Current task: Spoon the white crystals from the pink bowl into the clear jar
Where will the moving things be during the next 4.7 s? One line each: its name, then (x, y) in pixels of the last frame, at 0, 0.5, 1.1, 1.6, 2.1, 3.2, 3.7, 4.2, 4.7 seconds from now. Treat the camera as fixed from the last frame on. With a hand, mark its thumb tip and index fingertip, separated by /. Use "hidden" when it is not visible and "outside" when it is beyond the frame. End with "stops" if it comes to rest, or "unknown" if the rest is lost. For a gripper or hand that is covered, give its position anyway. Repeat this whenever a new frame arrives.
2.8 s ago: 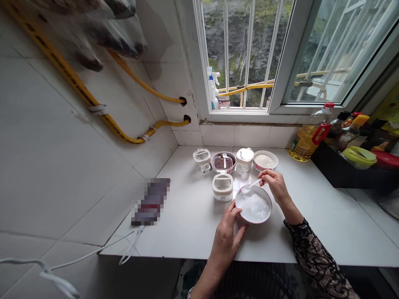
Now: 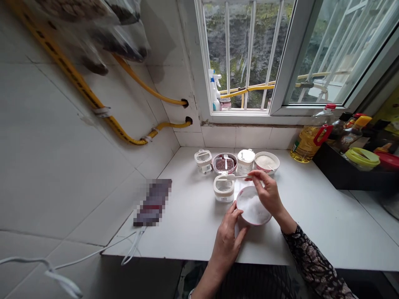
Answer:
small white plastic spoon: (238, 177) (252, 188) (253, 191) (238, 175) (255, 186) (251, 186) (251, 193) (246, 180) (258, 185)
right hand: (251, 177)/(247, 177) (259, 180)/(254, 183) (260, 183)/(256, 185) (252, 176)/(247, 176) (264, 178)/(259, 182) (262, 178)/(258, 180) (257, 185)/(254, 188) (256, 175)/(253, 176) (267, 176)/(262, 179)

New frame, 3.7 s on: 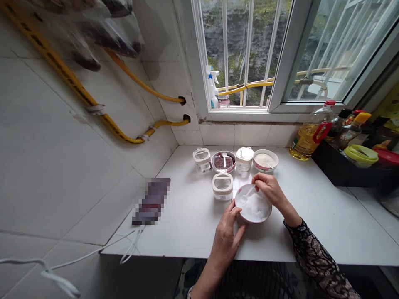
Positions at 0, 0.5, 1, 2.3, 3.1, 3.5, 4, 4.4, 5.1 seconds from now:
small white plastic spoon: (250, 191) (244, 178) (257, 183) (259, 190) (260, 189) (260, 188) (237, 175) (249, 178) (257, 187)
right hand: (256, 182)/(252, 186) (255, 172)/(251, 174) (266, 174)/(261, 177) (267, 177)/(263, 182) (268, 176)/(265, 181) (268, 177)/(265, 181) (249, 173)/(245, 174) (259, 173)/(253, 174) (267, 177)/(263, 180)

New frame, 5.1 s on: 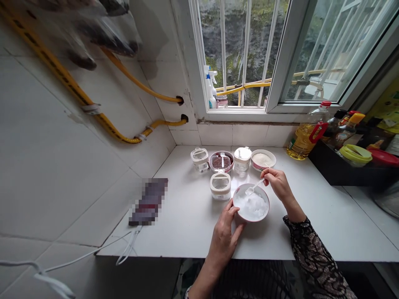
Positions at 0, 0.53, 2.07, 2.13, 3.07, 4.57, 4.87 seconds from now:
small white plastic spoon: (255, 186) (235, 175) (255, 189) (256, 188) (255, 188) (257, 186) (253, 191)
right hand: (265, 176)/(261, 180) (248, 172)/(245, 173) (262, 179)/(258, 183) (262, 179)/(258, 183) (264, 178)/(260, 182) (265, 175)/(260, 180) (258, 181)/(255, 187)

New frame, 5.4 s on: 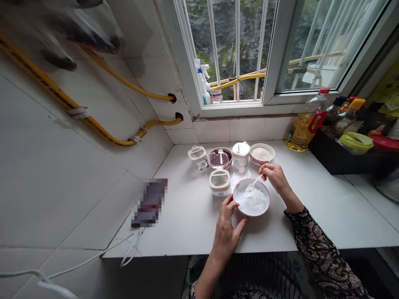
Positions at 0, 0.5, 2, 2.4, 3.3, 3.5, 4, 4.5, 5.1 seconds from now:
small white plastic spoon: (254, 183) (226, 181) (256, 183) (256, 181) (243, 174) (258, 178) (256, 181) (243, 175) (251, 177)
right hand: (263, 171)/(259, 175) (239, 176)/(233, 178) (260, 172)/(258, 178) (263, 170)/(260, 174) (255, 169)/(249, 171) (265, 169)/(261, 174) (263, 171)/(260, 175) (254, 168)/(251, 170) (259, 169)/(253, 173)

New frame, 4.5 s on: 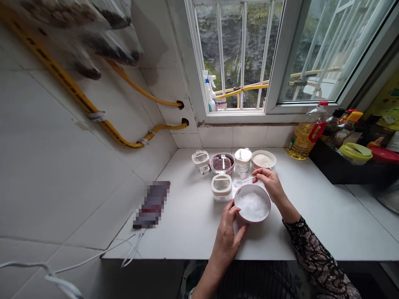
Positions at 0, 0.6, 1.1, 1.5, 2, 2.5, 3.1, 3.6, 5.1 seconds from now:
small white plastic spoon: (245, 180) (253, 182) (256, 187) (251, 184) (229, 184) (254, 186) (254, 187) (234, 179) (253, 190)
right hand: (255, 174)/(253, 176) (260, 175)/(255, 179) (264, 177)/(260, 181) (261, 176)/(257, 178) (243, 182)/(235, 185) (259, 178)/(255, 182) (263, 177)/(260, 181) (246, 177)/(242, 178) (259, 179)/(256, 184)

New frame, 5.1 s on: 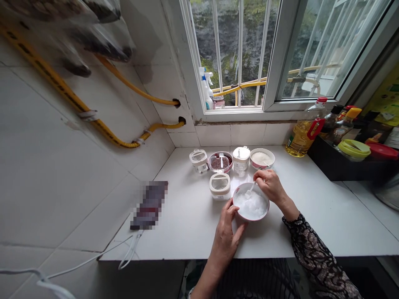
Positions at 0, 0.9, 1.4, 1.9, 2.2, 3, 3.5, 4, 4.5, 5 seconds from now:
small white plastic spoon: (251, 189) (251, 188) (229, 179) (252, 184) (249, 190) (250, 187) (231, 178) (250, 183) (249, 188) (250, 190)
left hand: (241, 221)/(240, 209) (236, 243)/(236, 236) unknown
right hand: (258, 178)/(254, 183) (260, 177)/(257, 181) (242, 177)/(237, 178) (260, 175)/(256, 180) (256, 181)/(253, 187) (260, 177)/(256, 180) (243, 177)/(238, 177) (257, 177)/(252, 181) (259, 178)/(255, 180) (258, 179)/(254, 184)

